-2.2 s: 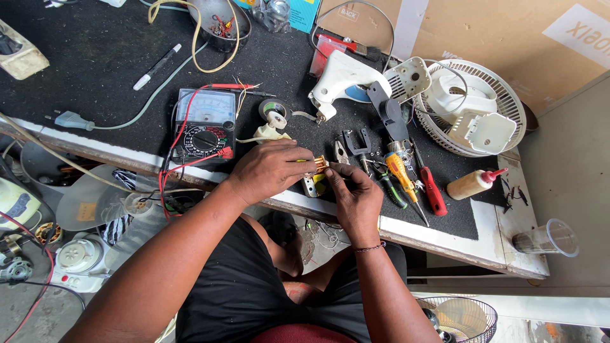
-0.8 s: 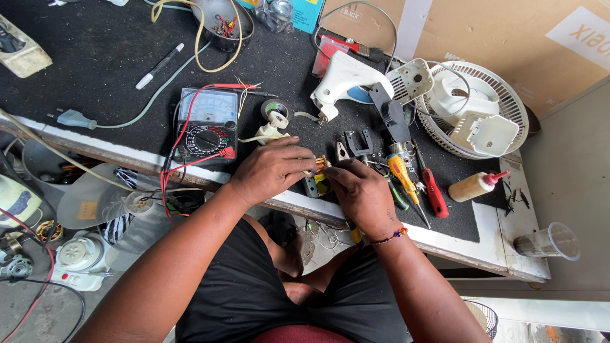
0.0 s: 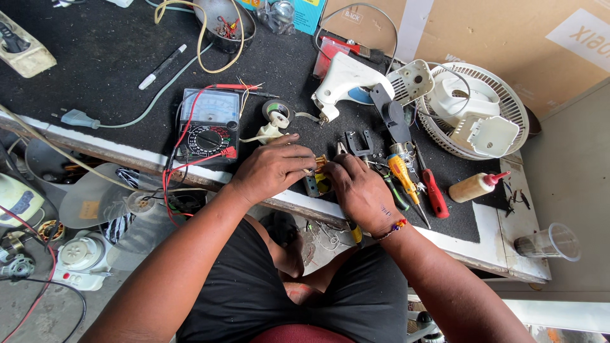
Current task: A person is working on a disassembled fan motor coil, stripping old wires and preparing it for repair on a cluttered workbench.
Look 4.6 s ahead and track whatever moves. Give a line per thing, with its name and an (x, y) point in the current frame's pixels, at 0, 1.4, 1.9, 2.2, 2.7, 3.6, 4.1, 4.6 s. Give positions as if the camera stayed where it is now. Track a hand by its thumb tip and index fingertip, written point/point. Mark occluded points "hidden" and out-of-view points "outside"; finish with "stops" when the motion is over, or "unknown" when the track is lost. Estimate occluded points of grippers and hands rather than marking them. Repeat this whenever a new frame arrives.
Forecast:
left hand: (310, 170)/(319, 164) (312, 171)/(319, 164) (312, 172)/(319, 166) (312, 173)/(319, 166) (311, 174)/(319, 167) (324, 177)/(321, 160) stops

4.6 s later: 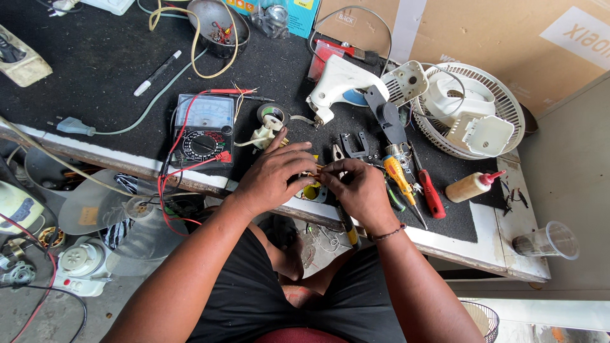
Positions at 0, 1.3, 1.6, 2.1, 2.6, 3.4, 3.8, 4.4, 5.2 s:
left hand: (317, 181)/(317, 172) (316, 181)/(319, 173) (315, 181)/(317, 173) (314, 181)/(317, 171) (313, 179)/(318, 168) (314, 177)/(317, 170) (314, 178)/(316, 172) (301, 182)/(317, 169) (300, 184)/(318, 171)
right hand: (324, 178)/(324, 171) (326, 180)/(324, 176) (327, 184)/(323, 177) (321, 184)/(323, 177) (317, 187)/(323, 181) (316, 193)/(323, 180) (310, 191)/(323, 177) (322, 190)/(326, 171) (318, 194)/(323, 168)

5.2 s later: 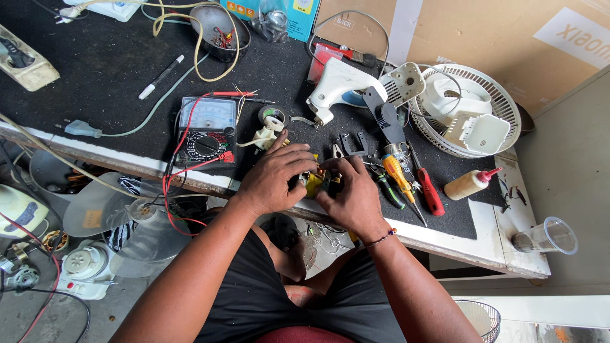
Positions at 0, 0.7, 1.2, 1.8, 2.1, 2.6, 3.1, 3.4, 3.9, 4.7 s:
left hand: (301, 183)/(318, 169) (301, 183)/(316, 169) (302, 179)/(318, 168) (307, 180)/(316, 162) (313, 181)/(311, 161) (314, 182)/(317, 160) (314, 181)/(318, 163) (314, 182)/(316, 162) (312, 198)/(315, 164) (308, 200)/(314, 166)
right hand: (319, 193)/(324, 167) (320, 201)/(326, 179) (317, 187)/(323, 184) (324, 161)/(328, 161) (324, 161)/(328, 160) (323, 160)/(326, 157) (322, 159)/(329, 145) (319, 174)/(329, 157) (313, 209)/(322, 168) (318, 202)/(324, 164)

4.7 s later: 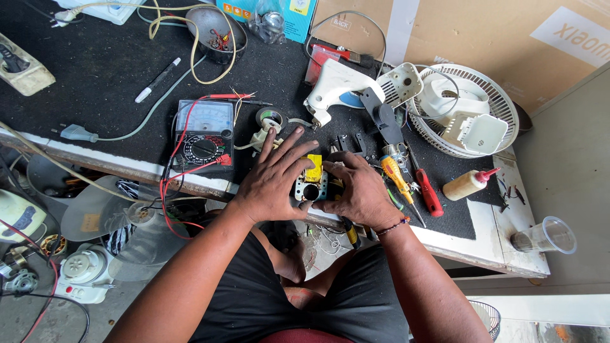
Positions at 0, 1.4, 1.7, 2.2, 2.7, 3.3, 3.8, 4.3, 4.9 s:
fan motor coil with yellow tape: (312, 178) (320, 173) stops
left hand: (305, 202)/(311, 169) (309, 188)/(319, 166) (312, 189)/(323, 169) (315, 185)/(322, 175) (327, 183)/(322, 180) (328, 182)/(322, 180) (328, 182)/(322, 179) (328, 183)/(323, 180) (323, 183)/(318, 170)
right hand: (316, 205)/(322, 166) (316, 197)/(332, 164) (314, 200)/(338, 168) (318, 190)/(336, 161) (347, 171)/(342, 160) (333, 144)/(330, 131) (333, 168)/(339, 164) stops

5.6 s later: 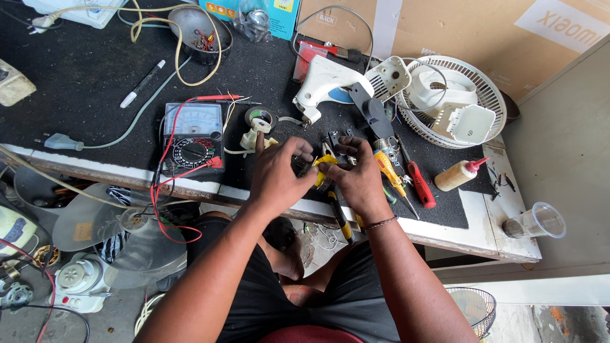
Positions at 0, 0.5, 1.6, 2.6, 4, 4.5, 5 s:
left hand: (317, 171)/(311, 153) (320, 162)/(320, 157) (317, 159)/(319, 138) (318, 160)/(326, 151) (308, 178)/(313, 180) (309, 178)/(311, 177) (312, 177)/(318, 148)
right hand: (319, 164)/(340, 143) (323, 160)/(342, 142) (332, 149)/(334, 146) (313, 182)/(326, 157) (315, 189)/(325, 167) (314, 183)/(320, 177) (322, 178)/(323, 177)

